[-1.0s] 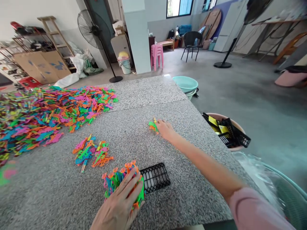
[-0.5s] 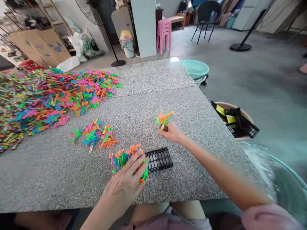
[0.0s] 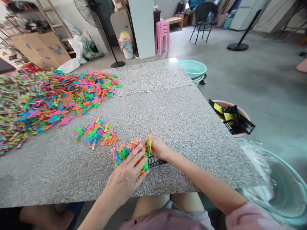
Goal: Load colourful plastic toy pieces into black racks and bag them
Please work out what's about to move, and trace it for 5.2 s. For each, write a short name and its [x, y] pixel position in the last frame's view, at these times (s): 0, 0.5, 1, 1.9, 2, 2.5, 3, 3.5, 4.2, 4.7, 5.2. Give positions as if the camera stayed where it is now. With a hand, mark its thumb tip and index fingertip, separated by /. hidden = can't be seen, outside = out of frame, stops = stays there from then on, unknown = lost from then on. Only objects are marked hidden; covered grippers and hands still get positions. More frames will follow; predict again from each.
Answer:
green and orange plastic toy: [149, 146] [150, 160] [150, 162] hidden hidden hidden hidden hidden hidden hidden hidden
small bunch of colourful plastic toys: [98, 134] [96, 133] [135, 129] [158, 127] stops
orange plastic toy: hidden hidden hidden [162, 127] [164, 136] [157, 159] hidden hidden hidden hidden hidden
green and pink plastic toy: hidden hidden hidden hidden hidden hidden [171, 145] [171, 145] [150, 163] [150, 195] [151, 194]
green and orange plastic toy: hidden hidden hidden hidden hidden hidden [175, 127] [174, 130] [173, 131] [171, 131] [180, 153]
black rack with colourful toys: [141, 159] [144, 164] [143, 164] [145, 166] [143, 166] [141, 164] [142, 162] [140, 166] [136, 166] [138, 163] [138, 166]
left hand: [144, 169]/[148, 159] [87, 128]/[80, 122] [135, 127]/[126, 119] [145, 179]/[151, 167] [145, 176]/[150, 164] [145, 176]/[149, 168] [147, 173]/[153, 165] [140, 179]/[148, 172] [144, 179]/[150, 172] [145, 181]/[149, 170] [144, 179]/[149, 170]
right hand: [147, 150]/[143, 148] [151, 157]/[146, 156] [150, 158]/[144, 156] [162, 142]/[160, 140] [161, 147]/[161, 146] [153, 169]/[154, 168] [168, 146]/[163, 143] [171, 137]/[171, 135] [147, 156]/[144, 152] [171, 135]/[164, 130] [178, 140]/[177, 144]

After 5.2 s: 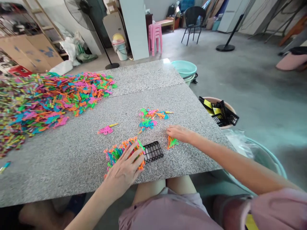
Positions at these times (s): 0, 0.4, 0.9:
green and orange plastic toy: [172, 141] [154, 152] [148, 156]
right hand: [172, 132]/[171, 136] [152, 159]/[154, 153] [151, 163]/[150, 161]

